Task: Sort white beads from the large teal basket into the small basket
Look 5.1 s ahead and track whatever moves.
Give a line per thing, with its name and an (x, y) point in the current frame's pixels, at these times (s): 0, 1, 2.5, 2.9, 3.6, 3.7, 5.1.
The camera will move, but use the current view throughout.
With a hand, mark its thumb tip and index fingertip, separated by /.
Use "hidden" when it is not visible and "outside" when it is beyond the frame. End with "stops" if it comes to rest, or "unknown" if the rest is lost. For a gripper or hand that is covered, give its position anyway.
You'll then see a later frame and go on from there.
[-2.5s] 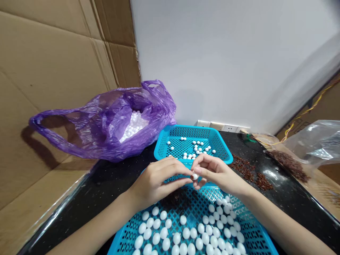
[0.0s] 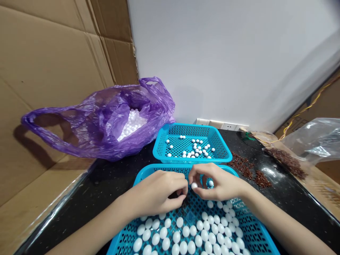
white bead: (194, 186) (193, 174) (192, 174) (194, 171) (195, 170) (196, 169) (202, 148)
left hand: (181, 196)/(182, 199) (184, 175)/(186, 176) (182, 180)/(193, 175) (182, 178)/(194, 172) (185, 177)/(194, 165) (184, 178)/(193, 163) (184, 192)/(188, 196)
right hand: (197, 192)/(192, 188) (196, 180)/(193, 172) (196, 181)/(193, 173) (197, 178)/(194, 168) (198, 174)/(198, 165) (199, 173)/(199, 164) (204, 149)/(203, 147)

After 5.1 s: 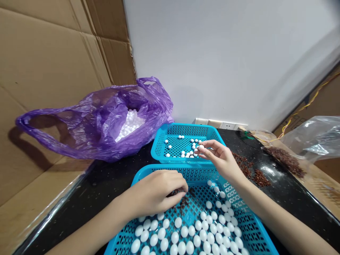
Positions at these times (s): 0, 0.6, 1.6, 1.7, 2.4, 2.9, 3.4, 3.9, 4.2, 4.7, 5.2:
white bead: (209, 205) (209, 205) (204, 203) (200, 201) (195, 165) (189, 179) (189, 179) (189, 178) (189, 177) (189, 178) (189, 175)
left hand: (182, 193)/(186, 197) (179, 202)/(189, 200) (174, 198)/(176, 203) (175, 198)/(175, 202) (179, 170)/(180, 173) (182, 177)/(184, 176) (181, 180)/(185, 179) (181, 180)/(187, 180) (181, 181)/(187, 181) (182, 181)/(187, 181) (178, 176)/(181, 175)
right hand: (201, 149)/(201, 147) (202, 151)/(199, 147) (204, 212)/(206, 203) (202, 209)/(203, 201) (196, 169)/(194, 164) (193, 189)/(192, 178) (193, 189)/(192, 178) (193, 188)/(191, 178) (193, 187)/(192, 178) (193, 186)/(190, 180) (193, 184)/(190, 177)

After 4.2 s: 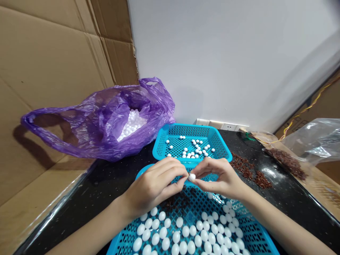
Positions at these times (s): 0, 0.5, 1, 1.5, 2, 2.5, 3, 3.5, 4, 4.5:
white bead: hidden hidden hidden hidden hidden hidden (194, 188) (193, 185) (193, 162) (192, 178)
left hand: (183, 181)/(189, 181) (184, 181)/(189, 181) (181, 175)/(184, 175) (184, 189)/(185, 192) (177, 195)/(180, 198) (176, 197)/(178, 199) (179, 192)/(180, 196) (178, 190)/(182, 194) (180, 175)/(182, 179) (180, 175)/(184, 177)
right hand: (195, 187)/(194, 178) (195, 186)/(192, 180) (195, 184)/(193, 177) (203, 149)/(203, 139) (196, 187)/(202, 189) (205, 205)/(202, 201) (199, 195)/(193, 193) (200, 193)/(193, 191) (197, 169)/(191, 163) (194, 188)/(193, 177)

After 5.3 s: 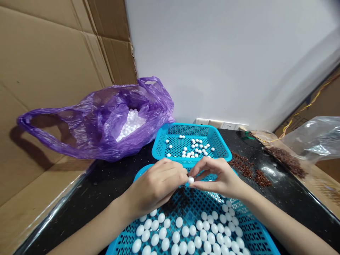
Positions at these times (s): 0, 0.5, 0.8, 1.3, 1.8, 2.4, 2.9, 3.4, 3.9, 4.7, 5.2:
white bead: (191, 181) (190, 180) (190, 175) (196, 163) (198, 161) (199, 161) (201, 148) hidden hidden hidden hidden
left hand: (179, 180)/(187, 184) (185, 185)/(186, 188) (180, 173)/(186, 169) (180, 176)/(192, 163) (182, 186)/(197, 160) (180, 186)/(199, 162) (181, 177)/(190, 175) (179, 189)/(184, 192) (175, 194)/(175, 197) stops
right hand: (194, 189)/(193, 178) (193, 187)/(192, 178) (194, 185)/(194, 168) (199, 169)/(197, 162) (201, 166)/(200, 158) (201, 166)/(200, 159) (202, 151)/(201, 147) (204, 152)/(205, 150) (207, 182)/(210, 186) (195, 191)/(190, 195) (196, 191)/(186, 192)

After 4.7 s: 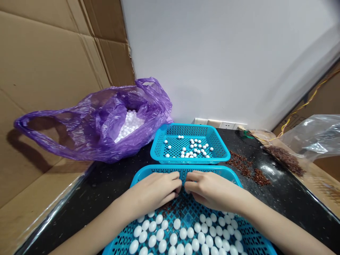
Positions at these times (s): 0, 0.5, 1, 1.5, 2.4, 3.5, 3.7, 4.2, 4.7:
white bead: hidden hidden hidden (189, 168) (188, 173) (187, 176) (187, 176) (188, 177) (185, 180)
left hand: (175, 191)/(175, 195) (173, 193)/(176, 197) (171, 196)/(176, 199) (181, 186)/(190, 190) (181, 184)/(185, 187) (182, 182)/(180, 181) (182, 182)/(181, 179) (184, 183)/(189, 174) (181, 184)/(188, 183)
right hand: (193, 191)/(188, 195) (195, 191)/(184, 192) (192, 190)/(180, 193) (193, 169)/(189, 168) (194, 175)/(190, 171) (192, 178)/(188, 177) (193, 177)/(189, 177) (193, 179)/(194, 162) (192, 181)/(192, 172)

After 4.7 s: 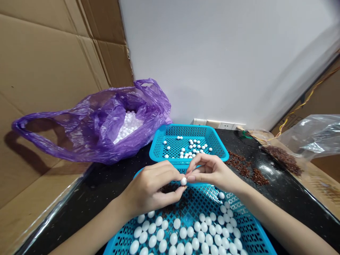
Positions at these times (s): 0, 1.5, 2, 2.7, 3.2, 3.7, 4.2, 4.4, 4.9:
white bead: (184, 181) (190, 159) hidden hidden hidden hidden hidden hidden hidden
left hand: (180, 185)/(187, 184) (184, 182)/(190, 169) (179, 197)/(177, 197) (172, 193)/(178, 198) (173, 194)/(181, 196) (176, 181)/(178, 184) (178, 178)/(174, 185) (178, 179)/(172, 186) (177, 183)/(172, 191)
right hand: (190, 182)/(191, 173) (193, 159)/(194, 156) (201, 146)/(202, 151) (190, 175)/(192, 176) (208, 231)/(198, 218) (190, 197)/(185, 192) (188, 191)/(189, 180) (188, 191)/(189, 179) (190, 190)/(191, 182)

